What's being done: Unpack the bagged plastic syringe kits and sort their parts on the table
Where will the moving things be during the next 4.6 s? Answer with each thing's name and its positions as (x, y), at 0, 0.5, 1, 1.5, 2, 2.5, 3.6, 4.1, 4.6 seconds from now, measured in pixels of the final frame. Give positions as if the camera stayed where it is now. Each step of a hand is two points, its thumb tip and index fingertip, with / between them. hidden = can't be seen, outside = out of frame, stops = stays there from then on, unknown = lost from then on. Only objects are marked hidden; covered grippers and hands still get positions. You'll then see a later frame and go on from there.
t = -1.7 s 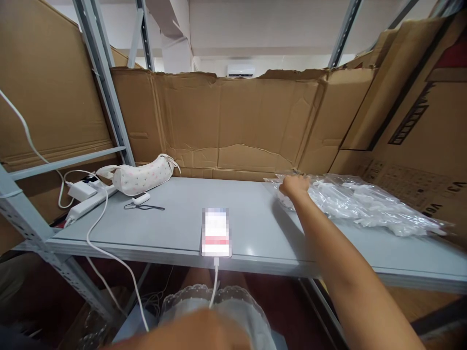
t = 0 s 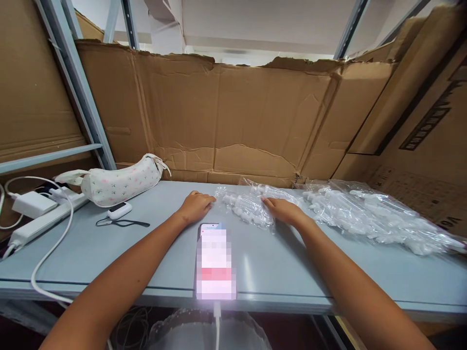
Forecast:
clear plastic bag: (244, 206) (231, 202) (237, 206) (233, 206) (235, 205) (242, 203) (243, 196) (244, 193) (243, 190)
clear syringe barrel: hidden (233, 203) (237, 204) (236, 204) (236, 204) (238, 200) (185, 187) stops
white syringe plunger: hidden hidden hidden hidden hidden (218, 202) hidden (174, 201) (174, 201)
bunch of small white nozzles: hidden hidden hidden hidden (236, 215) (244, 211) (243, 208) (239, 207) (236, 203)
left hand: (211, 205)/(217, 202) (212, 206)/(207, 195) (223, 207)/(227, 201) (207, 194)/(205, 190) (207, 193)/(208, 195) (217, 210)/(220, 205) (184, 199)/(182, 195) (212, 197)/(210, 199) (211, 192)/(209, 195)
right hand: (263, 199)/(264, 205) (247, 212)/(247, 196) (249, 210)/(248, 201) (250, 205)/(258, 192) (256, 197)/(263, 205) (265, 187)/(269, 193) (271, 184)/(275, 189) (272, 183)/(272, 185) (274, 183)/(268, 183)

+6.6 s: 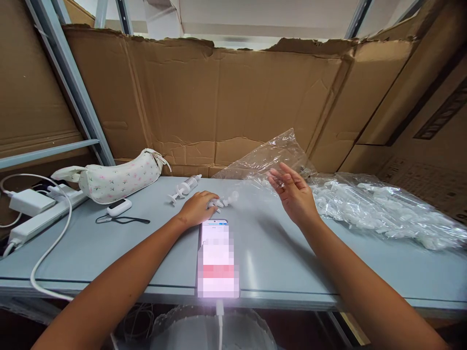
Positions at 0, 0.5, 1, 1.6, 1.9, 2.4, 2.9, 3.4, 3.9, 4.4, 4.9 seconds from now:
clear plastic bag: (264, 163) (272, 160) (274, 159) (271, 163) (267, 168) (250, 253) (251, 250) (249, 241) (241, 217) (239, 207) (237, 190)
bunch of small white nozzles: (224, 201) (220, 204) (223, 205) (222, 206) (217, 208) stops
left hand: (216, 207)/(219, 200) (217, 207)/(217, 203) (220, 203)/(229, 201) (221, 199)/(228, 198) (211, 182)/(211, 177) (228, 192)/(226, 173) (226, 197)/(225, 178) (232, 199)/(234, 184) (227, 194)/(221, 172) (228, 198)/(229, 179) (227, 196)/(225, 176)
right hand: (287, 174)/(282, 165) (293, 172)/(288, 163) (294, 171)/(290, 163) (291, 173)/(287, 166) (293, 172)/(290, 170) (247, 204)/(241, 186) (249, 201)/(243, 186) (251, 203)/(248, 180) (252, 201)/(249, 178) (253, 199)/(250, 179) (251, 203)/(242, 192)

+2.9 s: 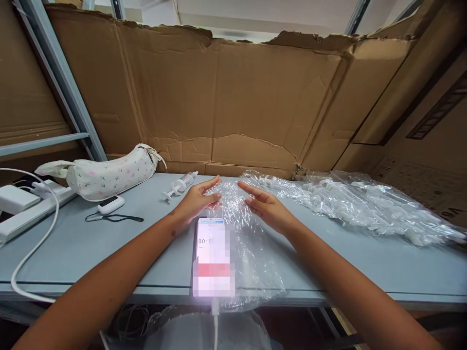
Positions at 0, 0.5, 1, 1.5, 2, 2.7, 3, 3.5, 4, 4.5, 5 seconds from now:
clear plastic bag: (247, 248) (246, 239) (237, 216) (235, 205) (232, 188) (230, 176) (232, 170) (233, 168) (219, 182) (211, 176) (198, 181)
clear syringe barrel: (184, 182) (184, 182) (184, 182) (184, 182) (184, 182) (184, 182) (184, 182) (184, 182) (186, 183) (200, 181) (158, 151)
white syringe plunger: (170, 193) (170, 193) (170, 193) (170, 193) (170, 193) (170, 193) (170, 193) (170, 193) (167, 184) (164, 175) (161, 167)
left hand: (223, 194)/(221, 175) (229, 197)/(231, 181) (223, 192)/(217, 169) (224, 196)/(225, 176) (223, 193)/(222, 173) (231, 197)/(225, 179) (225, 199)/(224, 181) (216, 192)/(216, 168) (187, 191)/(186, 179) (200, 191)/(197, 177) (165, 165)/(155, 157)
right hand: (246, 199)/(240, 184) (248, 201)/(245, 177) (249, 199)/(246, 175) (250, 196)/(247, 177) (248, 200)/(238, 190) (247, 201)/(238, 182) (247, 201)/(240, 184) (247, 201)/(238, 184) (240, 198)/(232, 186) (230, 187)/(222, 182) (216, 190)/(208, 187)

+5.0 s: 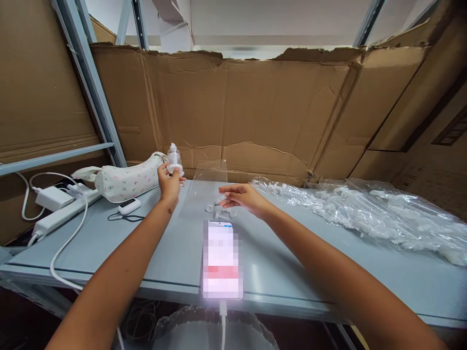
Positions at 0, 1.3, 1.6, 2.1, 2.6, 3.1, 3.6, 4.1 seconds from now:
clear plastic bag: (209, 185) (179, 197) stops
clear syringe barrel: (174, 157) (242, 184) (241, 188) (244, 193) (240, 190) (228, 180) (224, 175) (220, 174)
white syringe plunger: (175, 172) (252, 189) (270, 180) (260, 190) (266, 188) (291, 190) (256, 177) hidden
left hand: (178, 170)/(170, 163) (222, 188)/(225, 183) (229, 202)/(229, 198) (232, 203)/(224, 200) (226, 194)/(224, 195) (215, 184)/(213, 188) (212, 182)/(211, 183) (208, 181)/(207, 177)
right hand: (225, 195)/(217, 192) (241, 193)/(240, 176) (256, 186)/(255, 181) (261, 184)/(254, 192) (270, 179)/(256, 187) (303, 175)/(292, 180) (254, 166)/(251, 171) unknown

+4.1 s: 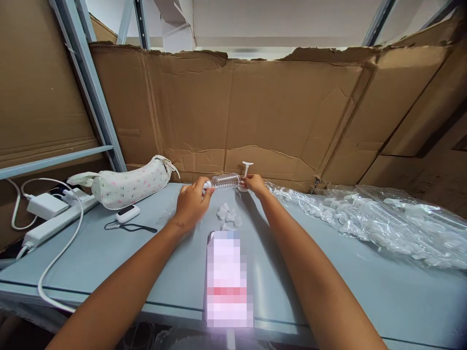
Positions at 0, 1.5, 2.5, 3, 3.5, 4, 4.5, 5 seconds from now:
clear syringe barrel: (225, 182) (259, 211) (249, 216) (250, 208) stops
left hand: (212, 189)/(211, 184) (239, 208)/(223, 223) (222, 192)/(216, 213) (230, 200)/(229, 202) (233, 202)/(224, 217) (234, 206)/(232, 200) (236, 203)/(224, 222) (233, 205)/(231, 207)

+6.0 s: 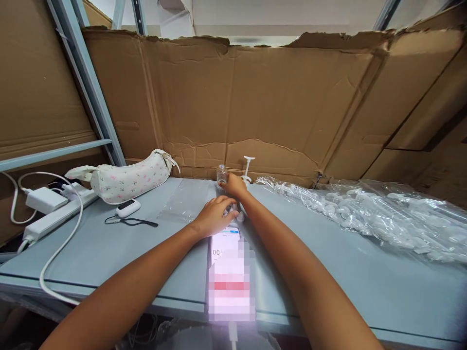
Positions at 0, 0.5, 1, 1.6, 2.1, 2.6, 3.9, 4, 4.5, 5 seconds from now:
clear plastic bag: (287, 191) (298, 193) (295, 196) (283, 199) (281, 213) (277, 216) (282, 186) (289, 183) (299, 183) (308, 177)
clear syringe with white plunger: hidden hidden (282, 193) (270, 197) (264, 206) (265, 209) (252, 188) (249, 189) (216, 191) (212, 190)
bunch of small white nozzles: hidden hidden hidden hidden (289, 227) (288, 228) (278, 193) (282, 192) (257, 205) (243, 208)
left hand: (237, 212)/(238, 205) (237, 210)/(239, 206) (237, 206)/(239, 207) (240, 201)/(244, 196) (238, 200)/(238, 196) (238, 201)/(236, 203) (226, 196)/(230, 188) (223, 193)/(225, 193) (199, 186)/(201, 188) (194, 188)/(195, 190)
right hand: (219, 184)/(225, 179) (264, 180)/(270, 180) (296, 196)/(297, 191) (290, 187)/(288, 192) (270, 190)/(271, 191) (297, 219)/(317, 227) (320, 165)/(319, 174) (325, 164)/(325, 173) (336, 161)/(336, 167) (342, 155)/(343, 159)

